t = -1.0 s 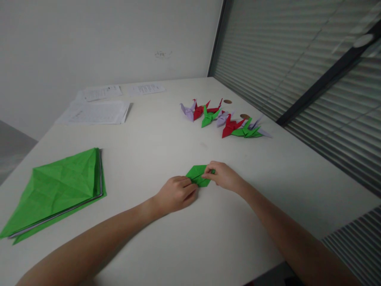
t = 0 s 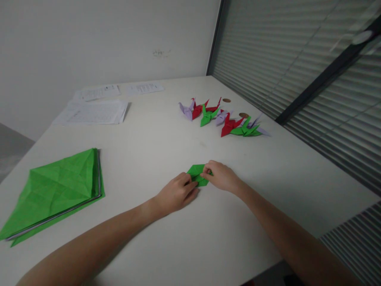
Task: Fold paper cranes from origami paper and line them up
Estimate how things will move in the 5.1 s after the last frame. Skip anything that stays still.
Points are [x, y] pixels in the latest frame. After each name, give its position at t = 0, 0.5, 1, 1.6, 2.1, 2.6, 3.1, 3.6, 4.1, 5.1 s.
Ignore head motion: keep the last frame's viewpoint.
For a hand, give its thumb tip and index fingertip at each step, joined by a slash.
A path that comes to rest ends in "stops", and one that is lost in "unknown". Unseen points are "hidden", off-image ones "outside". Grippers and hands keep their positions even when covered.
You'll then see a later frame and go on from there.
left hand: [198, 191]/[198, 188] [197, 190]/[199, 188] [197, 192]/[200, 186] [193, 187]/[196, 187] [197, 193]/[197, 193] [201, 199]/[199, 193] [200, 198]/[200, 191] [198, 194]/[197, 193] [199, 196]/[204, 183] [198, 193]/[197, 192]
right hand: [202, 174]/[205, 176] [202, 173]/[205, 176] [202, 174]/[205, 176] [202, 174]/[205, 176] [202, 174]/[205, 176] [202, 173]/[206, 176] [202, 173]/[208, 175] [202, 173]/[210, 175] [203, 174]/[210, 175] [213, 171]/[219, 169]

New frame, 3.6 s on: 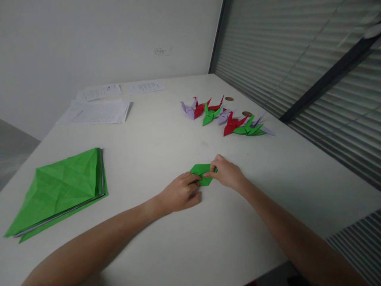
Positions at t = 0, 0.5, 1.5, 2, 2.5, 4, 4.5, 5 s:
green partly folded origami paper: [201, 174] [202, 173] [202, 173] [202, 175] [196, 168] [198, 172] stops
left hand: [200, 194]/[200, 192] [202, 195]/[207, 183] [200, 193]/[199, 191] [206, 197]/[201, 177] [194, 183]/[197, 175] [195, 182]/[193, 185] [192, 182]/[189, 183] [191, 181]/[190, 183]
right hand: [205, 173]/[213, 175] [206, 174]/[213, 175] [216, 171]/[221, 169] [213, 170]/[200, 172] [203, 184]/[200, 178] [200, 174]/[201, 175] [203, 178]/[202, 177] [200, 181]/[198, 181]

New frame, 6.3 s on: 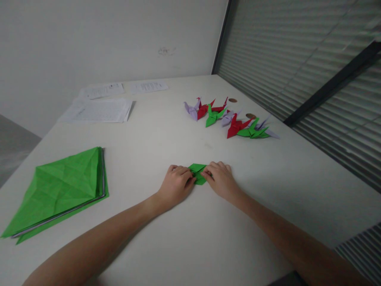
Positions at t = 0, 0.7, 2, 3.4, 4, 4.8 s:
left hand: [194, 178]/[191, 182] [194, 177]/[189, 181] [185, 184]/[189, 185] [193, 193]/[198, 182] stops
right hand: [202, 173]/[204, 177] [200, 170]/[204, 174] [199, 172]/[204, 176] [204, 173]/[208, 174] [204, 173]/[208, 175] [210, 176]/[202, 181]

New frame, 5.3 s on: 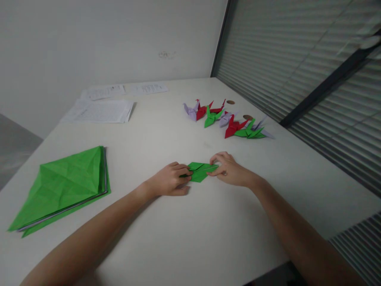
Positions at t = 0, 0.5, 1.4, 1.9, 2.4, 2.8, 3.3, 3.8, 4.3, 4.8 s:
green partly folded origami paper: [198, 172] [197, 172] [195, 171] [202, 164] [198, 179] [196, 171] stops
left hand: [189, 189]/[191, 183] [192, 184]/[192, 181] [195, 182]/[191, 179] [197, 187]/[205, 178] [201, 195]/[196, 183] [197, 182]/[192, 180] [193, 182]/[190, 182] [191, 177]/[190, 179] stops
right hand: [213, 173]/[207, 178] [202, 181]/[195, 170] [200, 178]/[197, 174] [205, 165]/[204, 159] [208, 172]/[198, 170] [201, 182]/[201, 178] [199, 182]/[197, 179] [197, 174]/[198, 178] [199, 176]/[200, 176] [198, 171]/[201, 175]

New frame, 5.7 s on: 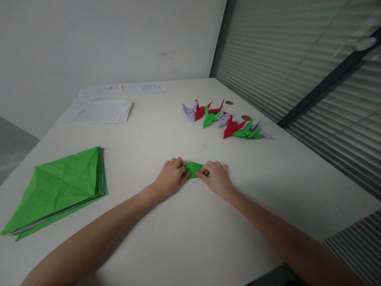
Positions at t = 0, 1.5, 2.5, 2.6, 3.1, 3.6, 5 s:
left hand: [189, 175]/[184, 176] [192, 188]/[193, 184] [196, 189]/[196, 182] [197, 190]/[197, 181] [195, 190]/[195, 183] [195, 191]/[195, 182] [192, 180]/[191, 179]
right hand: [195, 170]/[202, 176] [196, 170]/[202, 175] [195, 169]/[202, 175] [194, 169]/[202, 175] [195, 170]/[202, 174] [202, 170]/[210, 172] [196, 182]/[194, 178]

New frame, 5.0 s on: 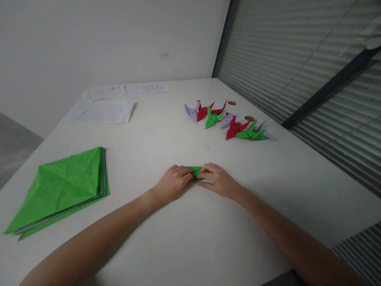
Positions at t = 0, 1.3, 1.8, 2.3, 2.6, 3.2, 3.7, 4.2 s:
left hand: [194, 182]/[193, 180] [191, 175]/[189, 176] [192, 178]/[189, 180] [191, 176]/[187, 178] [190, 174]/[186, 177] [191, 174]/[186, 177] [191, 175]/[186, 175] [191, 186]/[192, 184]
right hand: [198, 184]/[196, 180] [196, 172]/[201, 176] stops

